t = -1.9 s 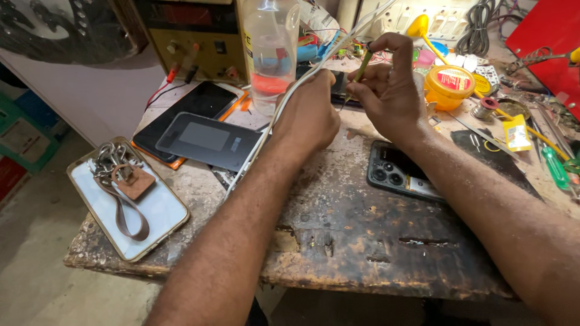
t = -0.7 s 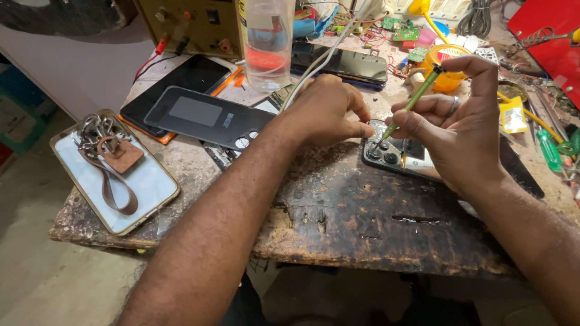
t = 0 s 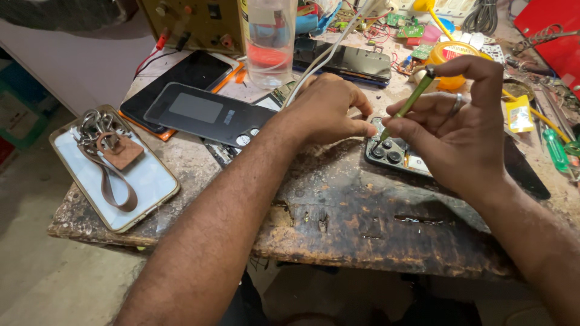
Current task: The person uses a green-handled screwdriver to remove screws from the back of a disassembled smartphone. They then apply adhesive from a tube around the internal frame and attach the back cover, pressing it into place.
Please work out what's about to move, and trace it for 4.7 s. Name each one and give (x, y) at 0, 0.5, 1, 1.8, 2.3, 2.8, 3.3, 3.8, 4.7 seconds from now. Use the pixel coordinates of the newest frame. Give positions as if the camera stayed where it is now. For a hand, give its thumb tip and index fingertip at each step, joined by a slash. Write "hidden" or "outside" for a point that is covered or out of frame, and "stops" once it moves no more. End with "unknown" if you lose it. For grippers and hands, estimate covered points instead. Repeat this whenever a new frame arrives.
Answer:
green-handled screwdriver: (408, 104) (405, 107) (402, 114) (401, 117) (391, 124) (407, 123) (413, 115) (413, 112) (515, 3)
opened smartphone with exposed battery: (415, 158) (415, 158) (408, 160) (409, 159) (407, 161) (413, 161) (415, 159) (435, 165) (437, 169)
left hand: (372, 136)/(364, 115) (374, 139)/(364, 114) (366, 151)/(367, 116) (371, 145)/(369, 114) (375, 153)/(375, 118) (375, 151)/(379, 117) (366, 130)/(382, 114) (374, 172)/(380, 117) (378, 170)/(394, 111)
right hand: (395, 123)/(441, 81) (395, 126)/(438, 87) (395, 131)/(436, 91) (393, 133)/(431, 93) (389, 133)/(420, 96) (395, 131)/(437, 89) (402, 131)/(441, 89) (396, 137)/(440, 91) (491, 23)/outside

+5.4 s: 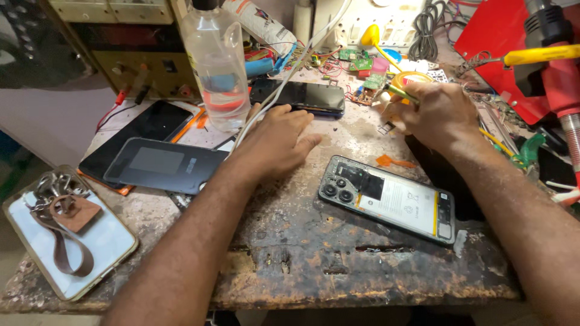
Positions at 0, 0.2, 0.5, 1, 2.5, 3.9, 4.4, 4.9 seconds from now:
green-handled screwdriver: (403, 94) (401, 95) (399, 66) (402, 83) (373, 95) (394, 94) (395, 93) (391, 97)
left hand: (317, 142)/(309, 118) (318, 143)/(308, 116) (316, 128)/(312, 113) (316, 130)/(320, 116) (343, 140)/(338, 133) (357, 148)/(342, 145) (357, 148)/(343, 146) (356, 152)/(346, 150)
right hand: (390, 104)/(398, 96) (395, 103)/(403, 89) (395, 86)/(391, 74) (390, 89)/(420, 53) (366, 100)/(393, 63) (376, 113)/(431, 63) (379, 110)/(432, 60) (375, 116)/(424, 59)

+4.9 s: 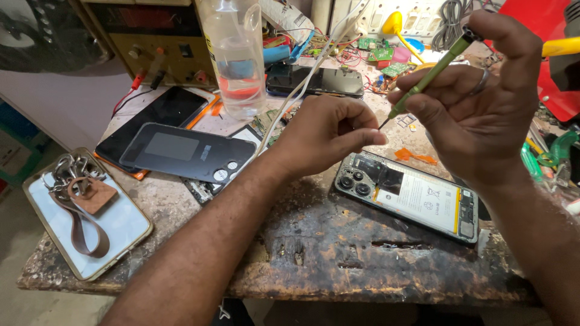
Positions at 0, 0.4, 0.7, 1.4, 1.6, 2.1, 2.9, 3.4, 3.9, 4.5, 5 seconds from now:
green-handled screwdriver: (428, 79) (391, 111) (367, 131) (361, 149) (364, 157) (361, 174) (375, 164) (371, 165) (372, 163) (431, 86) (508, 99)
opened smartphone with exposed battery: (407, 197) (407, 197) (408, 200) (403, 205) (400, 205) (400, 199) (401, 201) (397, 202) (392, 197) (410, 196) (410, 196)
black phone screen: (315, 80) (315, 80) (315, 80) (315, 80) (315, 80) (315, 80) (315, 80) (315, 80) (315, 80) (315, 80) (333, 80)
small beige spool-shaped part: (398, 97) (398, 97) (398, 97) (398, 97) (398, 97) (398, 97) (398, 97) (398, 97) (398, 97) (406, 96) (469, 124)
left hand: (382, 140)/(371, 138) (366, 184)/(350, 175) (333, 191)/(346, 188) (325, 192)/(341, 189) (328, 194)/(340, 187) (331, 206)/(357, 128) (333, 206)/(350, 108) (338, 207)/(354, 113) (340, 207)/(353, 109) (334, 104)/(337, 87) (346, 100)/(342, 68)
right hand: (407, 101)/(471, 35) (374, 139)/(410, 67) (359, 158)/(374, 94) (361, 174)/(372, 121) (362, 178)/(378, 131) (374, 171)/(385, 144) (366, 162)/(395, 131) (374, 172)/(389, 143) (364, 184)/(394, 145) (412, 105)/(426, 95) (477, 132)/(489, 127)

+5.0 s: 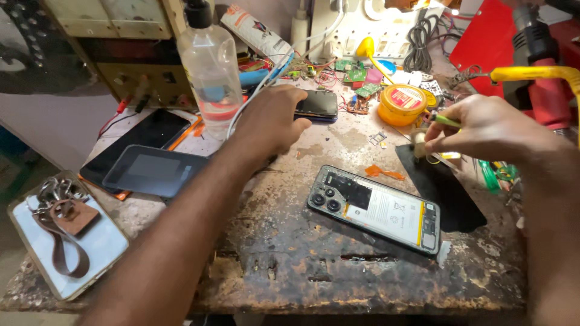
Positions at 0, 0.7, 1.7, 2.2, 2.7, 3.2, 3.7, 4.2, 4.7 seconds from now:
green-handled screwdriver: (448, 122) (401, 126) (425, 99) (376, 105) (436, 70) (383, 97) (415, 80) (414, 85) (400, 91)
black phone screen: (304, 102) (304, 91) (304, 79) (300, 80) (306, 75) (307, 78) (299, 32) (300, 71) (300, 62)
orange flux tub: (401, 105) (401, 105) (418, 99) (422, 81) (415, 40) stops
small brown circuit board with blue component: (356, 105) (356, 105) (356, 105) (364, 108) (370, 97) (374, 99) (401, 131) stops
left hand: (307, 125)/(303, 96) (293, 108)/(290, 95) (283, 88)/(284, 86) (295, 94)/(289, 90) (305, 103)/(294, 73) (303, 112)/(287, 87) (306, 72)/(287, 45) (301, 112)/(283, 71) (311, 104)/(295, 56)
right hand: (424, 152)/(435, 147) (388, 141)/(389, 130) (402, 121)/(430, 81) (374, 108)/(369, 99) (419, 72)/(416, 71) (395, 91)/(371, 90) (410, 79)/(397, 72) (410, 86)/(398, 77) (390, 97)/(381, 83)

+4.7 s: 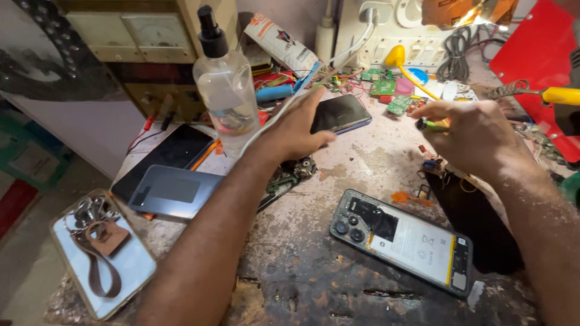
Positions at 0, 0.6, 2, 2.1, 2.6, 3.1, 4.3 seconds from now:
green-handled screwdriver: (435, 126) (448, 133) (412, 133) (409, 133) (403, 131) (404, 128) (497, 110)
magnet covered in screws and metal bits: (302, 168) (305, 165) (367, 130) (368, 131) (363, 134) (367, 130) (337, 144)
left hand: (336, 135)/(319, 84) (308, 191)/(303, 147) (354, 138)/(366, 114) (360, 143)/(370, 122) (362, 132)/(358, 141) (359, 128)/(368, 119) (352, 184)/(337, 176)
right hand: (423, 132)/(414, 114) (432, 136)/(428, 118) (385, 138)/(375, 127) (385, 135)/(377, 134) (378, 135)/(374, 144) (382, 127)/(385, 146) (489, 91)/(465, 83)

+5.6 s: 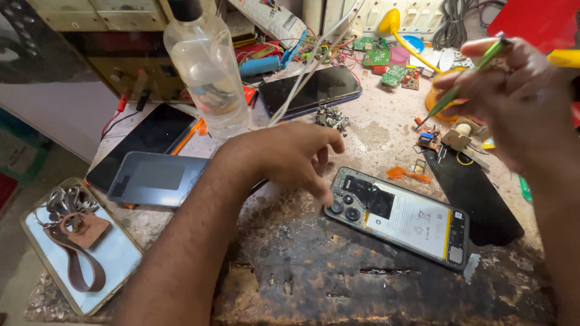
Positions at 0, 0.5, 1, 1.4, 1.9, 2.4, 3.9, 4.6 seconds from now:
green-handled screwdriver: (462, 83) (386, 159) (380, 165) (389, 159) (383, 181) (382, 192) (386, 205) (396, 153)
left hand: (325, 200)/(335, 151) (323, 229)/(333, 166) (325, 228)/(333, 169) (325, 231)/(336, 171) (321, 233)/(339, 167) (323, 236)/(346, 170) (325, 243)/(353, 175) (327, 238)/(341, 175)
right hand: (457, 78)/(473, 45) (385, 159)/(420, 124) (378, 177)/(401, 142) (387, 171)/(421, 132) (376, 201)/(409, 160) (376, 210)/(409, 172) (378, 226)/(413, 188) (385, 170)/(424, 132)

